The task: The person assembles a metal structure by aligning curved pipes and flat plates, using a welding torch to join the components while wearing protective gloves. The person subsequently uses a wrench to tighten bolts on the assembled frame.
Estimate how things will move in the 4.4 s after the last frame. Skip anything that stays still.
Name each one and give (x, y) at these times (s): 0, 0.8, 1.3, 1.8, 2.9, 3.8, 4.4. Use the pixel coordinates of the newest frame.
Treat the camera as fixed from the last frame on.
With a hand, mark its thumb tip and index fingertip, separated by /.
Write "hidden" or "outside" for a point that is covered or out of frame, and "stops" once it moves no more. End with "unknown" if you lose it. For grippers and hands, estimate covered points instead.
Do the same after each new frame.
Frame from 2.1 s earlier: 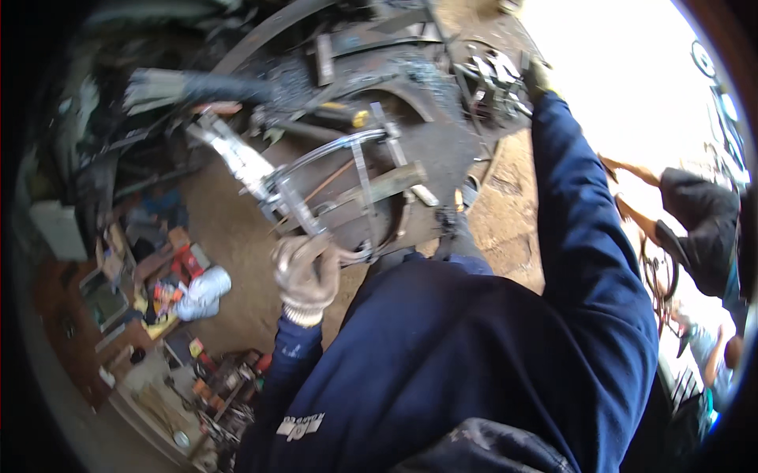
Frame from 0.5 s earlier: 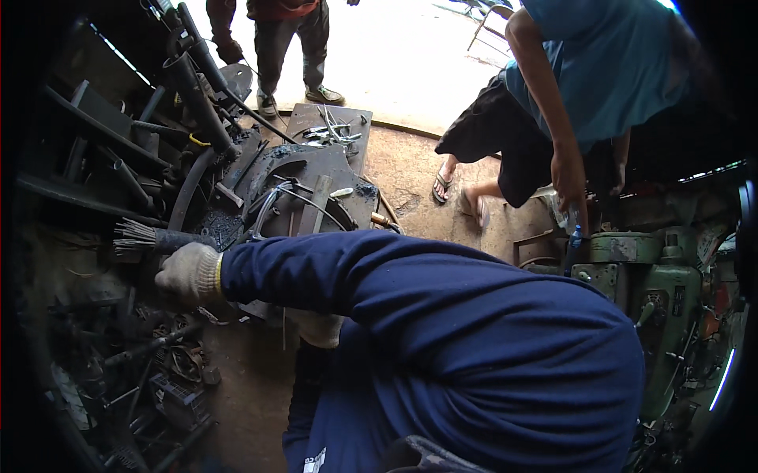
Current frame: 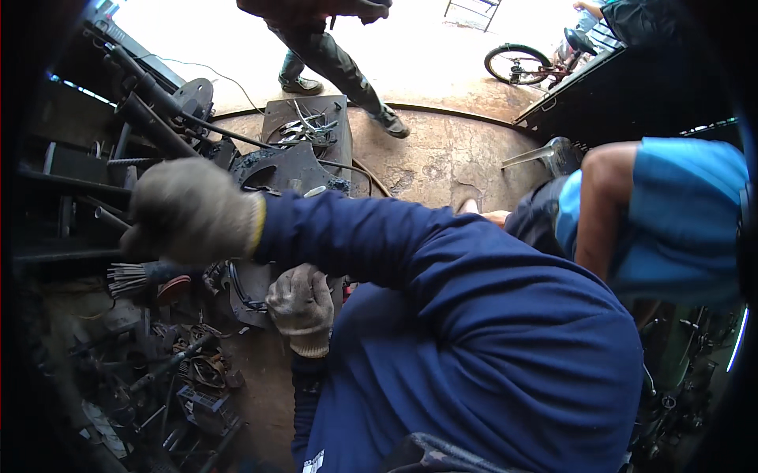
left hand: (316, 274)/(305, 261) (300, 269)/(287, 266) (288, 295)/(282, 289) (286, 291)/(281, 286) (318, 265)/(303, 250) (314, 260)/(316, 243) (326, 263)/(323, 248)
right hand: (136, 250)/(151, 222) (327, 81)/(330, 88) (285, 126)/(292, 134) (314, 145)/(320, 150) (414, 212)/(419, 215) (427, 214)/(430, 222) (449, 223)/(449, 220)

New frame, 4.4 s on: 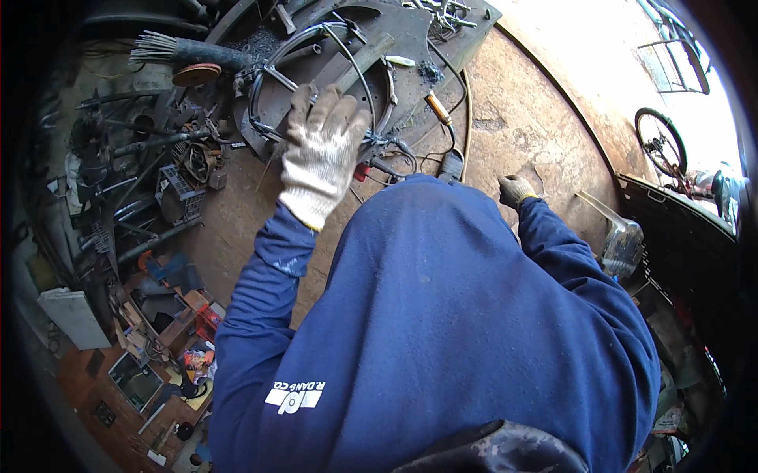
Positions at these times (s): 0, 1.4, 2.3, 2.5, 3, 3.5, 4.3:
left hand: (356, 131)/(363, 115) (310, 166)/(279, 149) (325, 176)/(287, 174) (314, 176)/(289, 173) (310, 160)/(285, 165) (311, 166)/(296, 167) (306, 170)/(285, 164)
right hand: (498, 189)/(501, 187) outside (460, 9)/(470, 14) (449, 24)/(455, 33) outside (285, 51)/(279, 53) (292, 42)/(287, 42)

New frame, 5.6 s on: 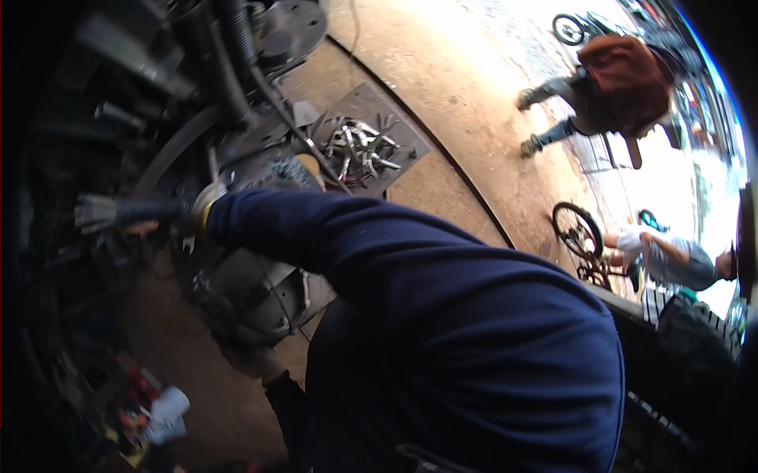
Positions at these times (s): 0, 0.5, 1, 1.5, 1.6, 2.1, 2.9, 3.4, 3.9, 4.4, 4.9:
open-end steel wrench: (188, 244) (188, 244) (188, 244) (188, 244) (188, 244) (188, 244) (188, 244) (184, 251) (286, 237) (432, 221) (448, 266)
left hand: (240, 325)/(220, 319) (235, 329)/(215, 319) (228, 332)/(209, 325) (225, 326)/(206, 320) (227, 325)/(208, 317) (235, 333)/(217, 326) (236, 330)/(218, 321) (244, 333)/(220, 324) (236, 328)/(213, 326) (229, 315)/(203, 313) (219, 312)/(193, 308)
right hand: (208, 238)/(207, 227) (161, 202)/(161, 199) (180, 215)/(184, 212) (182, 205)/(186, 199) (187, 205)/(191, 199) (196, 202)/(197, 193) (198, 224)/(195, 214) (203, 233)/(199, 223) (157, 232)/(137, 224) (414, 208)/(408, 214) (434, 268)/(435, 266)

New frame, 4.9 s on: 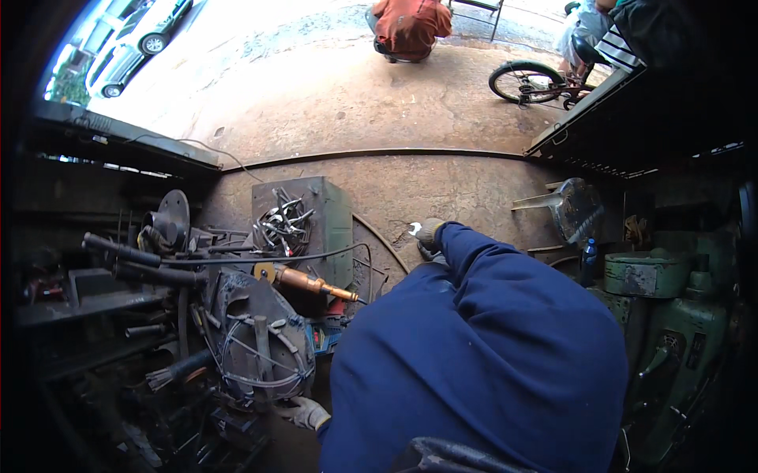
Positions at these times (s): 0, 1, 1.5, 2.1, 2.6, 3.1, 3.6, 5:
open-end steel wrench: (417, 231) (453, 205) (455, 202) (454, 202) (452, 204) (452, 207) (452, 207) (432, 216)
right hand: (418, 241)/(422, 238) (450, 218)/(451, 220) (447, 212)/(451, 215) (447, 212)/(452, 216) (449, 215)/(452, 219) (448, 217)/(450, 219) (446, 217)/(450, 220) (435, 224)/(443, 225)

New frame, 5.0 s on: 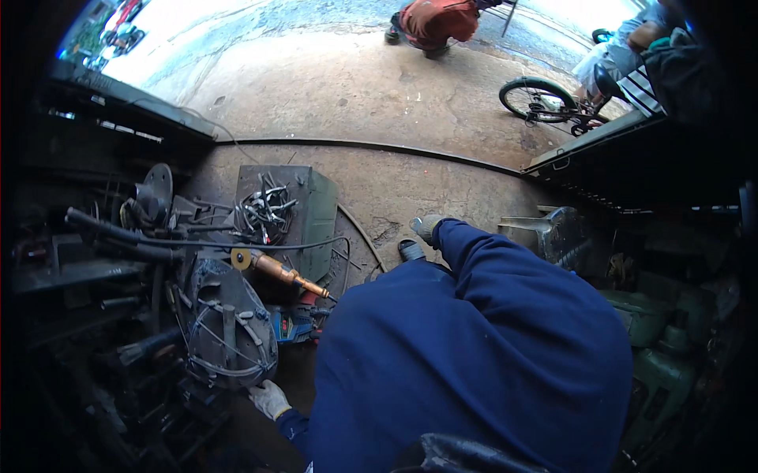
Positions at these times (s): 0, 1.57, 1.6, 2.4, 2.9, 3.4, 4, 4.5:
open-end steel wrench: (418, 225) (208, 331) (209, 332) (232, 349) (229, 335) (221, 331) (216, 334) (226, 340)
left hand: (261, 383)/(249, 382) (268, 378)/(264, 390) (267, 378)/(264, 390) (261, 380)/(261, 388) (259, 375)/(256, 386) (258, 377)/(257, 384) (245, 374)/(250, 384) (254, 379)/(257, 384)
right hand: (420, 232)/(429, 235) (189, 313)/(194, 314) (190, 317)/(195, 317) (214, 349)/(214, 349) (217, 325)/(220, 321) (203, 313)/(204, 313) (195, 327)/(191, 319) (199, 346)/(198, 337)

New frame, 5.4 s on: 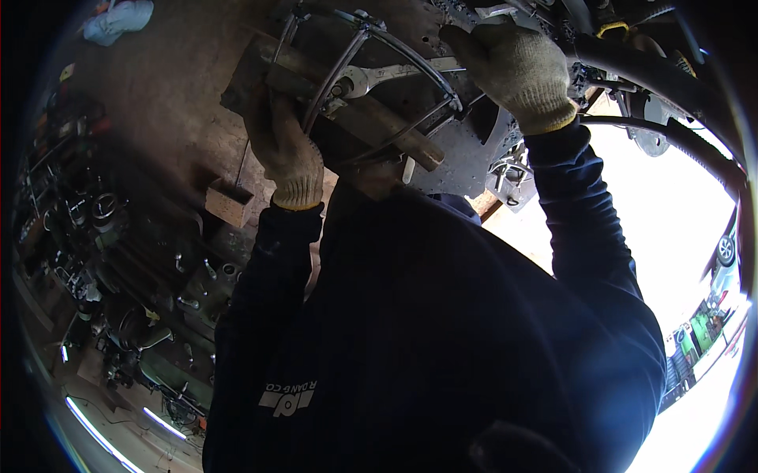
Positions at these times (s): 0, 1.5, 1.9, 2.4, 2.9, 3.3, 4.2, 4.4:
open-end steel wrench: (403, 71) (373, 28) (406, 61) (395, 66) (348, 24) (405, 58) (351, 20) (406, 42)
right hand: (441, 41)/(472, 52) outside (449, 27)/(485, 37) (426, 29)/(461, 28) outside (448, 17)/(484, 30) outside (444, 4)/(484, 3)

